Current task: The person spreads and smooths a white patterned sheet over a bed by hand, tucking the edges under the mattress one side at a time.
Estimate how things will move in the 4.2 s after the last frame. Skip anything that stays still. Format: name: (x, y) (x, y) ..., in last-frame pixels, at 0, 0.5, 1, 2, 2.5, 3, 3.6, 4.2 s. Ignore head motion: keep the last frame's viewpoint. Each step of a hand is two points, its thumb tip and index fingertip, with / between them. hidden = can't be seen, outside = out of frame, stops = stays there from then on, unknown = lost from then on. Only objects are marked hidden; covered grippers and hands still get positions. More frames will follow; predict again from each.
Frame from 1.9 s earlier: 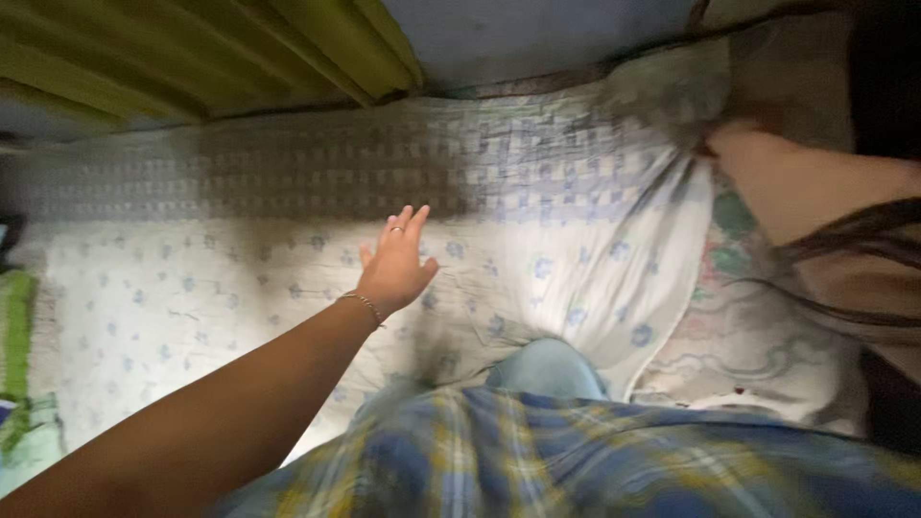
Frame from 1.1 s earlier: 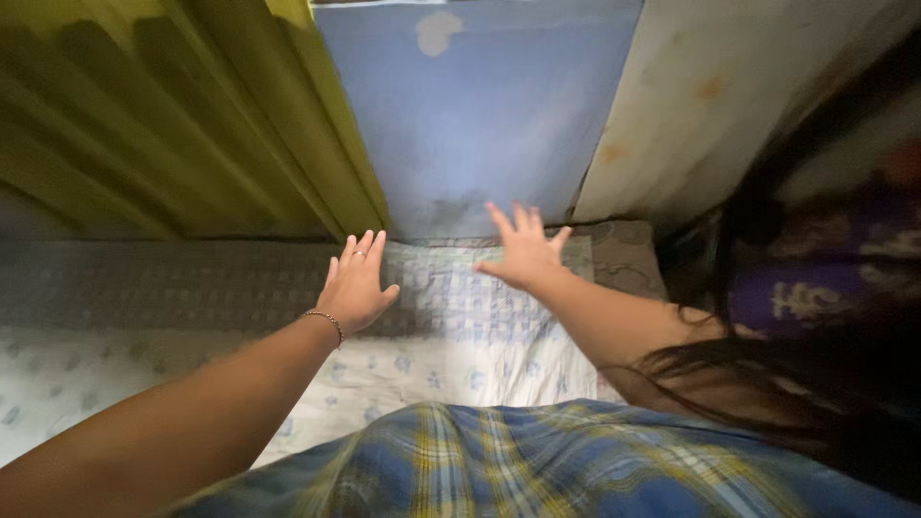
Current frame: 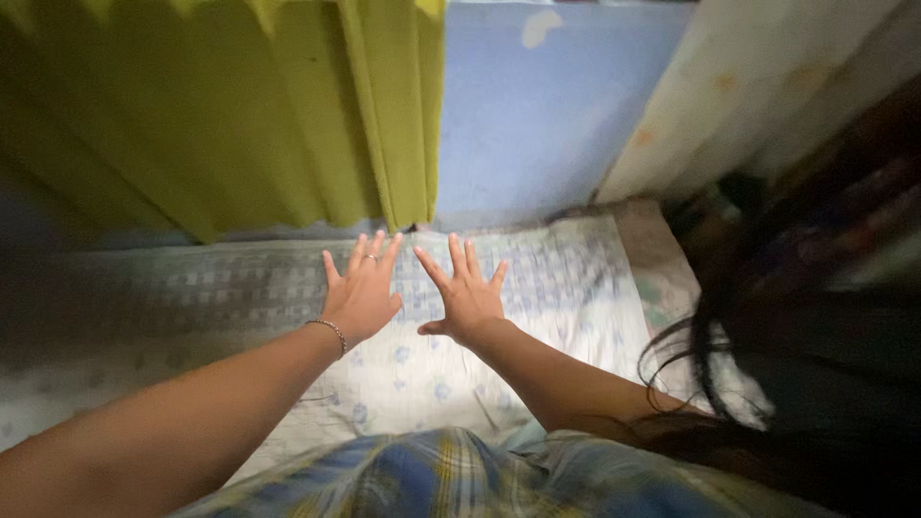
left hand: (396, 298)/(396, 238) (351, 327)/(344, 254) (338, 480)/(339, 397) outside outside outside outside outside
right hand: (423, 340)/(418, 250) (403, 376)/(392, 276) outside/(419, 445) outside outside outside outside outside

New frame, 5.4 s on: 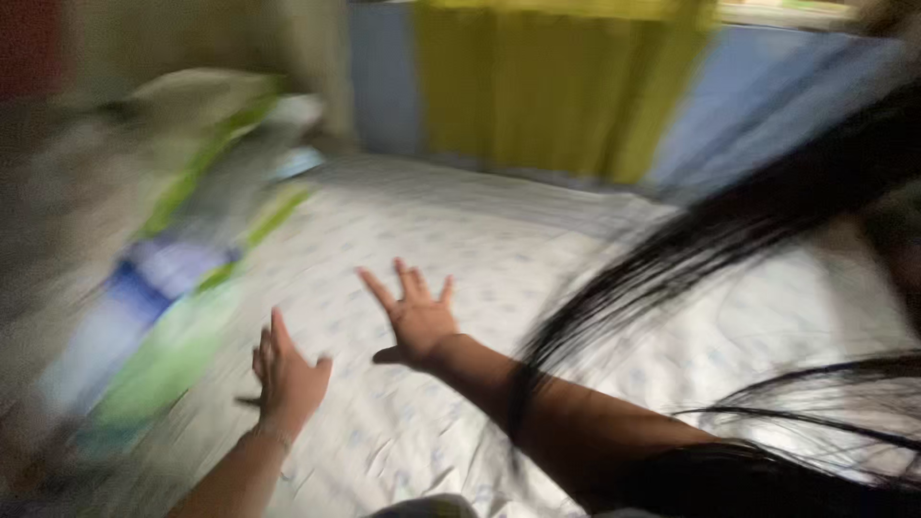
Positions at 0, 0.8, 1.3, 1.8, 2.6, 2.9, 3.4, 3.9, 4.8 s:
left hand: (332, 348)/(269, 298) (486, 371)/(468, 302) (495, 400)/(482, 331) (494, 403)/(488, 337) (397, 429)/(368, 360) (314, 507)/(238, 435) (345, 402)/(295, 352) (419, 306)/(385, 254) (640, 390)/(622, 320)
right hand: (376, 364)/(368, 264) (583, 403)/(601, 313) (579, 467)/(602, 388) (627, 450)/(661, 392) (656, 444)/(668, 352) (573, 414)/(569, 340) (620, 376)/(620, 325) (655, 328)/(665, 285) (810, 483)/(821, 466)

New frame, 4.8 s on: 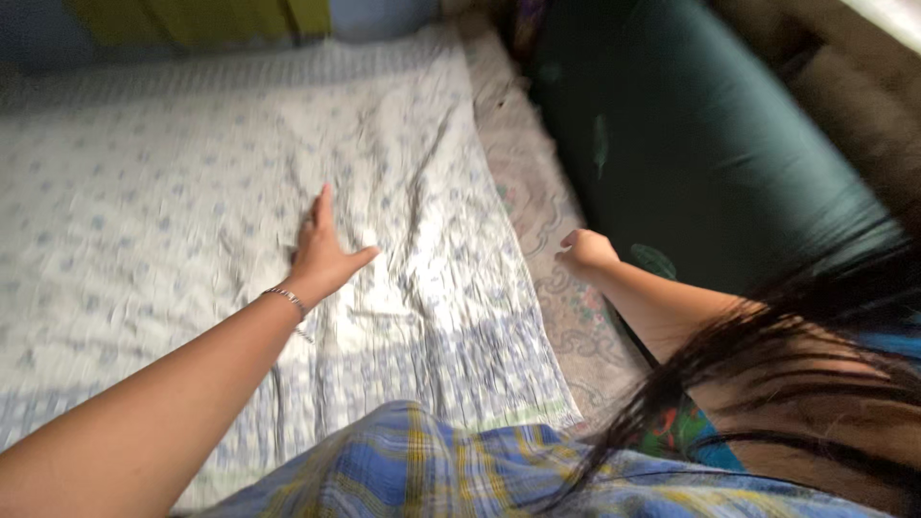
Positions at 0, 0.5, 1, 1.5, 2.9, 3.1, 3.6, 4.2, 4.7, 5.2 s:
white sheet with blue floral pattern: (245, 223) (245, 223) (245, 223) (383, 205) (374, 221) (378, 218) (358, 210) (332, 163) (333, 151) (349, 138)
left hand: (372, 257)/(321, 188) (510, 261)/(476, 266) (576, 277)/(543, 278) (565, 269)/(551, 273) (538, 310)/(537, 311) (550, 332)/(546, 319) (502, 342)/(493, 331) (487, 228)/(482, 203) (502, 212)/(495, 188) (510, 236)/(511, 215)
right hand: (557, 259)/(565, 239) (566, 227)/(565, 231) (531, 191)/(538, 165) (551, 186)/(553, 175) (543, 263)/(554, 269) (544, 263)/(556, 267) (545, 289)/(562, 288) (508, 182)/(512, 171) (497, 184)/(506, 184) (521, 167)/(527, 173)

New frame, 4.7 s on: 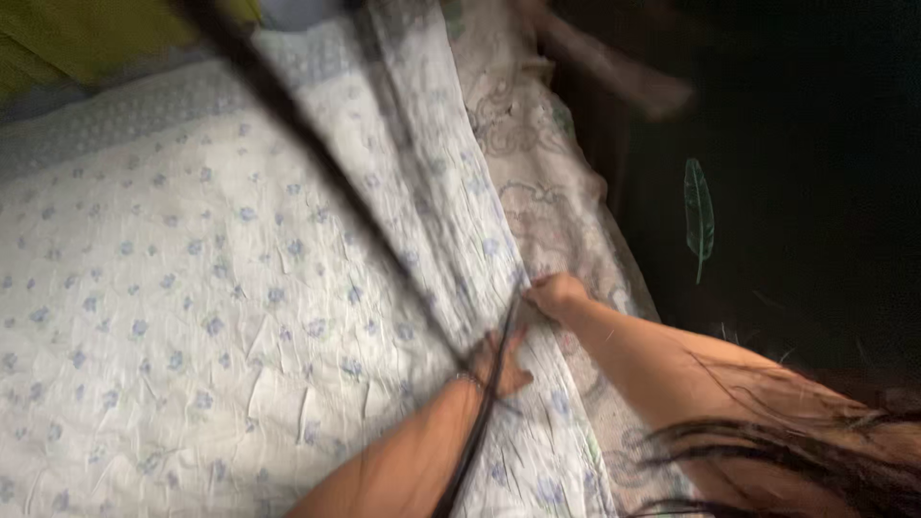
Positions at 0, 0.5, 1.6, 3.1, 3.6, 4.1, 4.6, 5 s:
white sheet with blue floral pattern: (237, 295) (251, 296) (182, 330) (182, 330) outside outside (230, 253) (230, 253)
left hand: (530, 370)/(519, 315) (544, 395)/(544, 347) outside outside outside outside outside outside
right hand: (521, 295)/(534, 288) (561, 278)/(570, 284) outside/(373, 508) outside outside outside outside outside

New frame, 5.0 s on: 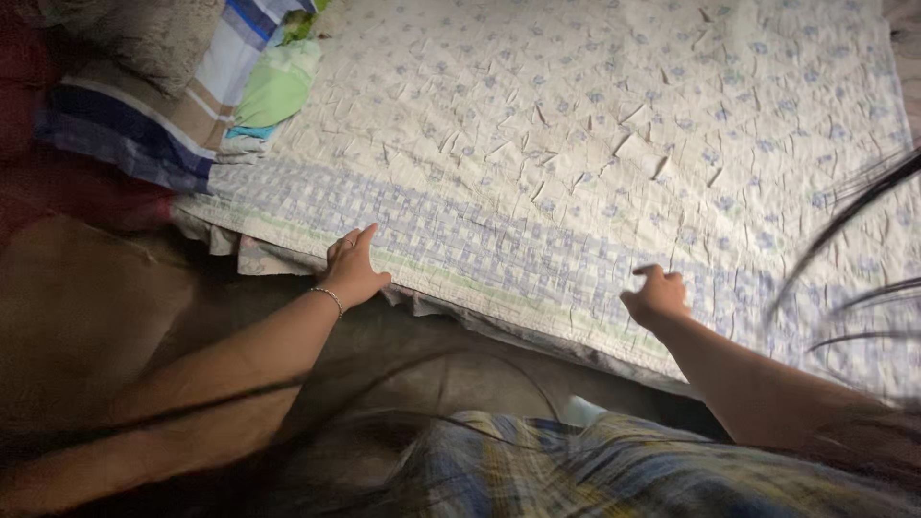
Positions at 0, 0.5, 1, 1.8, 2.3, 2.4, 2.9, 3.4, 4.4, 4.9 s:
white sheet with blue floral pattern: (568, 94) (568, 94) (568, 94) (460, 107) (455, 105) (455, 106) (499, 66) stops
left hand: (386, 281)/(371, 228) (355, 269)/(325, 229) (331, 214)/(322, 231) (352, 235)/(347, 246) (356, 231)/(347, 246) (359, 229)/(347, 243) (432, 156)/(410, 114) (447, 115)/(427, 48) outside outside
right hand: (624, 296)/(639, 275) (559, 262)/(562, 262) (541, 271)/(547, 276) (500, 253)/(496, 260) (493, 285)/(502, 306) (500, 279)/(518, 300) (479, 188)/(481, 127) (511, 173)/(507, 92) outside (501, 23)/outside

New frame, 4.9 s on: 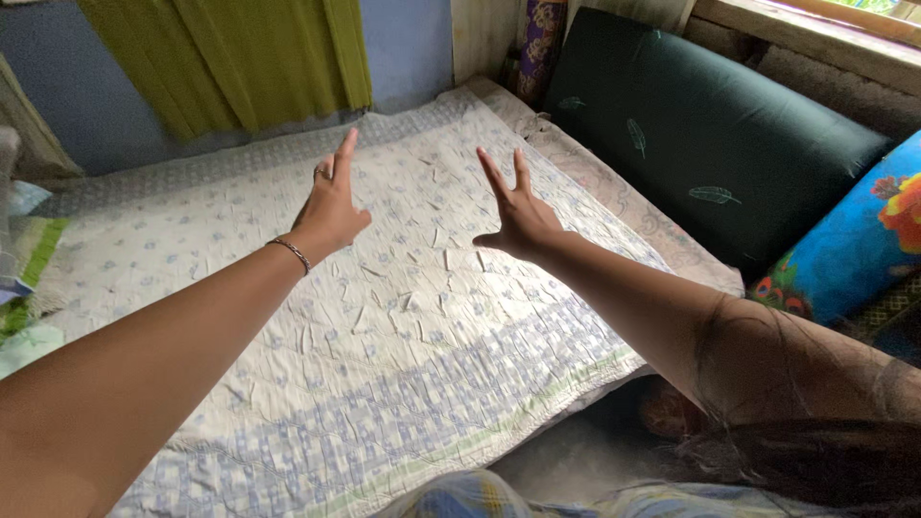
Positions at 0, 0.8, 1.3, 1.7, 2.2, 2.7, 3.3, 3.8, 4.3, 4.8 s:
white sheet with blue floral pattern: (338, 259) (338, 259) (338, 259) (338, 259) (338, 259) (562, 138) (594, 123) (574, 143) (566, 139) (576, 140)
left hand: (364, 218)/(351, 132) (495, 197)/(479, 159) (605, 198)/(610, 145) (606, 170)/(598, 123) (601, 163)/(574, 128) (601, 152)/(572, 117) (598, 149)/(570, 111) (602, 153)/(580, 117) (611, 156)/(591, 125) (604, 159)/(581, 128)
right hand: (477, 252)/(483, 153) (594, 217)/(597, 204) (610, 182)/(606, 141) (628, 173)/(622, 160) (637, 180)/(639, 185) (634, 203)/(633, 205) (647, 194)/(643, 192) (633, 195)/(625, 196) (627, 186)/(627, 186) (629, 187)/(621, 188)

